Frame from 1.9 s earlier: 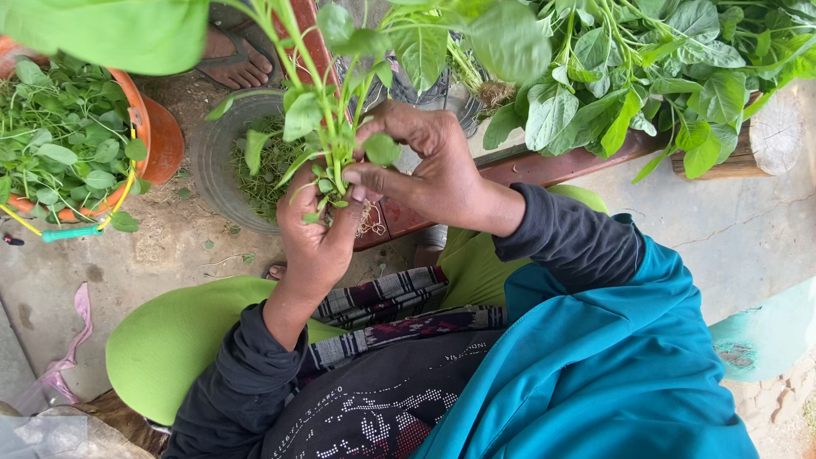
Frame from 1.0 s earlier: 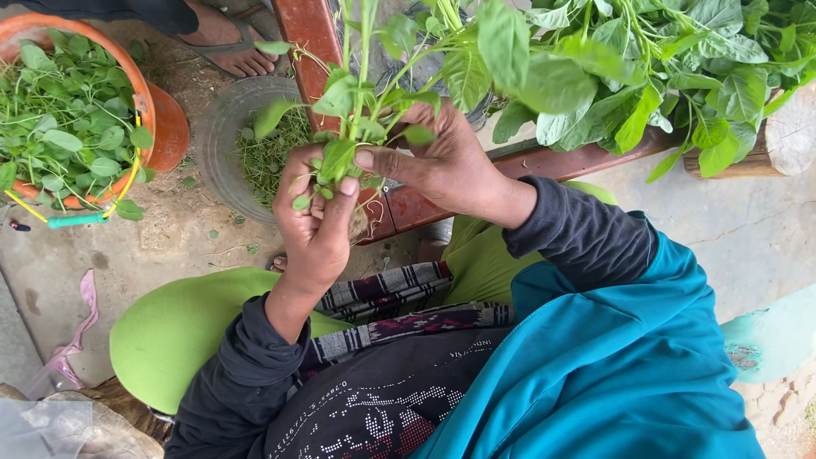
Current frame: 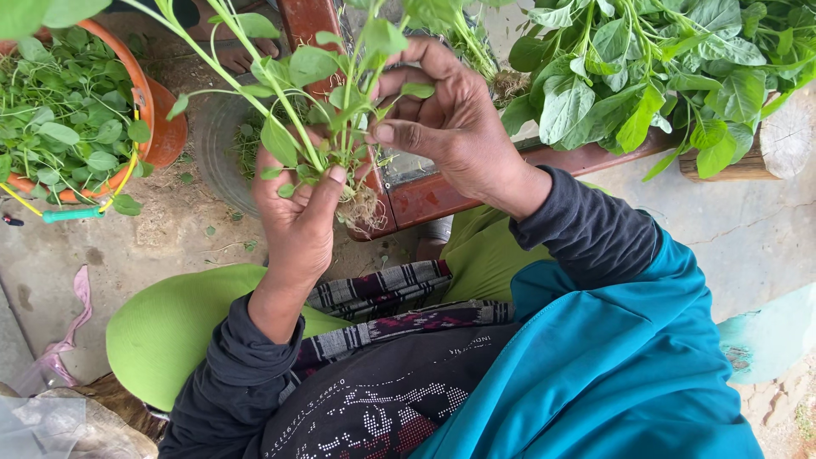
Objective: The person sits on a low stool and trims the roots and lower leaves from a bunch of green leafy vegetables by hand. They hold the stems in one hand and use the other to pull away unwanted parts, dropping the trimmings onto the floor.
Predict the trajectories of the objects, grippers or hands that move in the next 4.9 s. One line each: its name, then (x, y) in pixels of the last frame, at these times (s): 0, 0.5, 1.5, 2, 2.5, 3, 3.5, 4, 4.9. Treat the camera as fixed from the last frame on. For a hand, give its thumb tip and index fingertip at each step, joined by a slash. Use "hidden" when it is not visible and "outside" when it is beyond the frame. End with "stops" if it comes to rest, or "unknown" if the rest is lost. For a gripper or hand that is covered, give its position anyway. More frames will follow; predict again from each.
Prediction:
bunch of leafy greens with roots: (319, 112) (287, 110) (317, 108) (309, 100) (318, 102) (332, 111) (318, 110) (272, 112) (291, 112)
left hand: (340, 170)/(315, 139) (344, 168)/(313, 146) (351, 183)/(310, 120) (349, 176)/(300, 111) (335, 176)/(329, 137) (330, 184)/(337, 142) (337, 175)/(321, 136) (321, 163)/(288, 134) (353, 176)/(320, 147)
right hand: (382, 136)/(387, 65) (444, 67)/(439, 52) (392, 176)/(361, 169) (381, 178)/(380, 174) (461, 70)/(454, 69) (379, 151)/(357, 115) (381, 163)/(363, 144) (385, 167)/(373, 151) (390, 171)/(379, 159)

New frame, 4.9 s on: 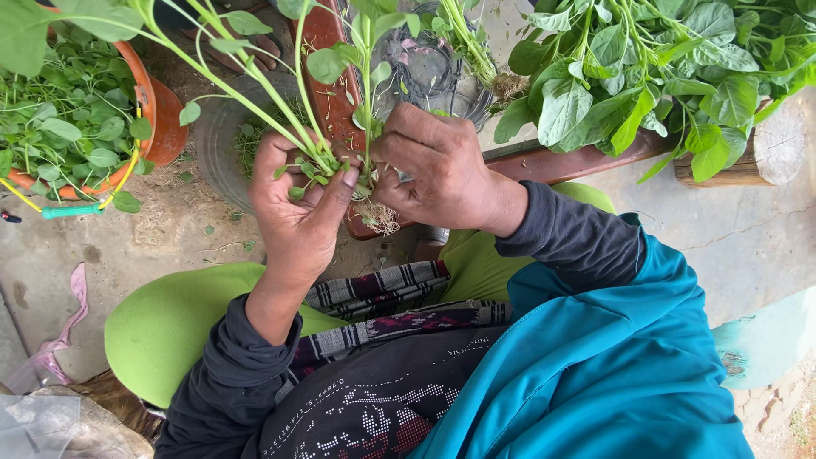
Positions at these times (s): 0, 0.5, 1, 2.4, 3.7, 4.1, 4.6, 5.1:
bunch of leafy greens with roots: (291, 108) (280, 101) (297, 97) (258, 105) (136, 74) (173, 10) outside outside
left hand: (352, 173)/(319, 144) (352, 168)/(320, 142) (368, 171)/(361, 146) (345, 167)/(320, 150) (257, 124)/(234, 98) (322, 100)/(279, 49) (353, 123)/(309, 18) (334, 115)/outside
right hand: (389, 168)/(378, 156) (371, 130)/(380, 126) (370, 135)/(372, 133) (381, 182)/(354, 152) (103, 9)/(103, 0) (325, 93)/(319, 6) (369, 97)/(365, 62) (409, 28)/outside

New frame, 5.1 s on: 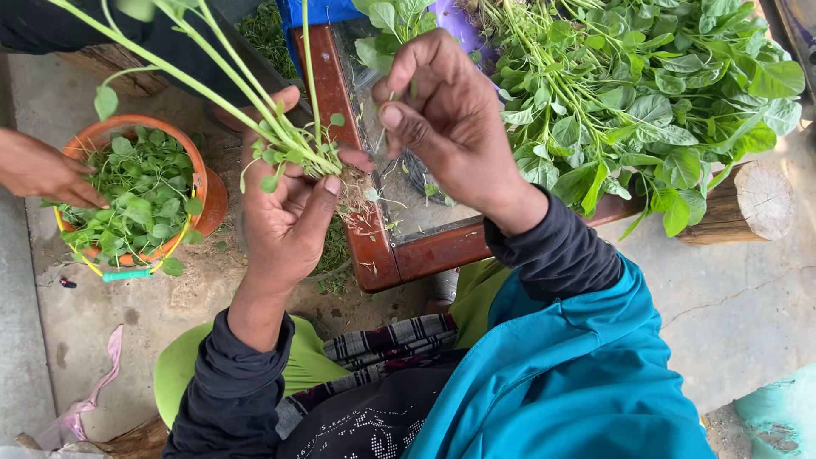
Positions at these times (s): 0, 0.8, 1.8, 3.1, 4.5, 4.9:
bunch of leafy greens with roots: (261, 102) (269, 120) (249, 112) (275, 108) stops
left hand: (337, 179)/(292, 111) (335, 183)/(302, 130) (348, 175)/(285, 117) (327, 181)/(287, 125) (323, 177)/(283, 136) (340, 178)/(294, 141)
right hand: (381, 120)/(389, 98) (344, 151)/(347, 152) (337, 154)/(339, 141) (337, 156)/(342, 150) (338, 155)/(332, 145) (324, 177)/(332, 157)

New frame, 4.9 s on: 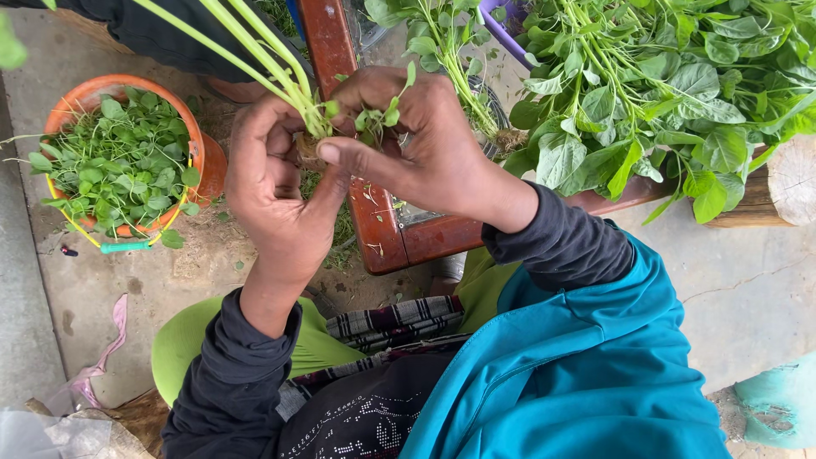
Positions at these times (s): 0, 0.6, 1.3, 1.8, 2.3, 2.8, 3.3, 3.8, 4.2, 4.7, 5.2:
bunch of leafy greens with roots: (274, 70) (331, 77) (280, 98) (271, 67) (309, 91) (318, 87) (330, 86) (333, 78) (338, 73) (338, 86) (339, 90)
left hand: (351, 149)/(299, 104) (345, 147)/(314, 110) (332, 150)/(306, 117) (341, 140)/(312, 102) (314, 165)/(330, 103) (337, 160)/(322, 139) (330, 152)/(324, 138) (350, 150)/(329, 138) (350, 152)/(329, 136) (334, 159)/(337, 138) (327, 151)/(342, 129)
right hand: (333, 147)/(342, 124) (333, 140)/(321, 115) (319, 151)/(326, 114) (342, 116)/(360, 98) (401, 79)/(377, 49) (363, 122)/(343, 90) (370, 115)/(360, 95) (351, 134)/(352, 67) (356, 144)/(349, 111) (393, 86)/(391, 48) (401, 87)/(389, 79)

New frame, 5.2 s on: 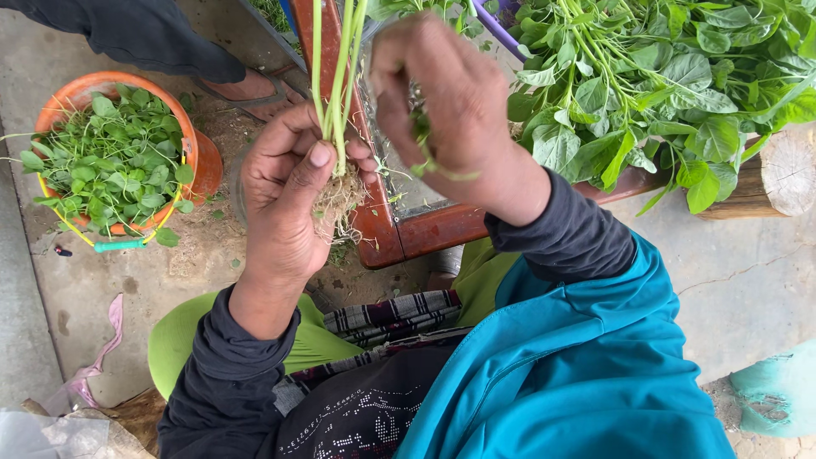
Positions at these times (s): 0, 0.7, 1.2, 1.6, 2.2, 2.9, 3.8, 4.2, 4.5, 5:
bunch of leafy greens with roots: (331, 87) (294, 88) (316, 91) (217, 98) (217, 100) (198, 91) (215, 106) (230, 92) (245, 100) (245, 97)
left hand: (320, 149)/(335, 126) (294, 146)/(287, 93) (305, 165)/(307, 99) (296, 135)/(260, 80) (295, 133)/(268, 86) (309, 125)/(277, 78) (271, 140)/(244, 80) (300, 141)/(278, 77) (299, 151)/(289, 88) (330, 161)/(299, 91)
right hand: (395, 83)/(381, 75) (333, 149)/(322, 106) (371, 114)/(365, 109) (340, 158)/(342, 138) (338, 146)/(340, 139) (337, 159)/(334, 144) (353, 150)/(346, 103) (338, 180)/(334, 129) (346, 165)/(322, 131) (347, 152)/(335, 141)

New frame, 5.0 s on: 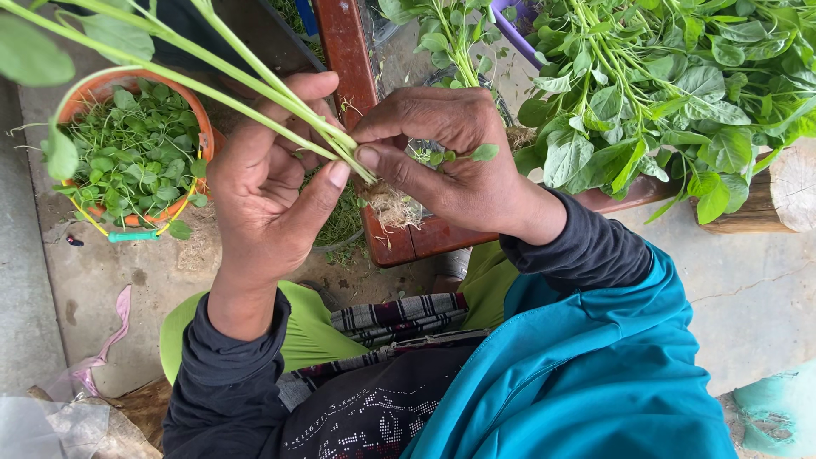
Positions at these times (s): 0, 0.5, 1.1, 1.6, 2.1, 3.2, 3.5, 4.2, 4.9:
bunch of leafy greens with roots: (270, 96) (235, 121) (226, 131) (229, 135) (233, 137) (350, 100) (369, 105) (351, 96) (347, 100)
left hand: (348, 161)/(323, 92) (331, 146)/(297, 94) (356, 165)/(312, 77) (356, 170)/(310, 95) (366, 173)/(337, 101) (374, 174)/(354, 134) (367, 168)/(354, 139) (370, 168)/(361, 152) (363, 173)/(346, 143)
right hand: (367, 154)/(355, 142) (367, 160)/(361, 141) (373, 166)/(376, 155) (361, 163)/(372, 155) (377, 175)/(369, 156) (379, 135)/(380, 112) (393, 129)/(393, 105) (374, 156)/(380, 120) (368, 140)/(381, 98)

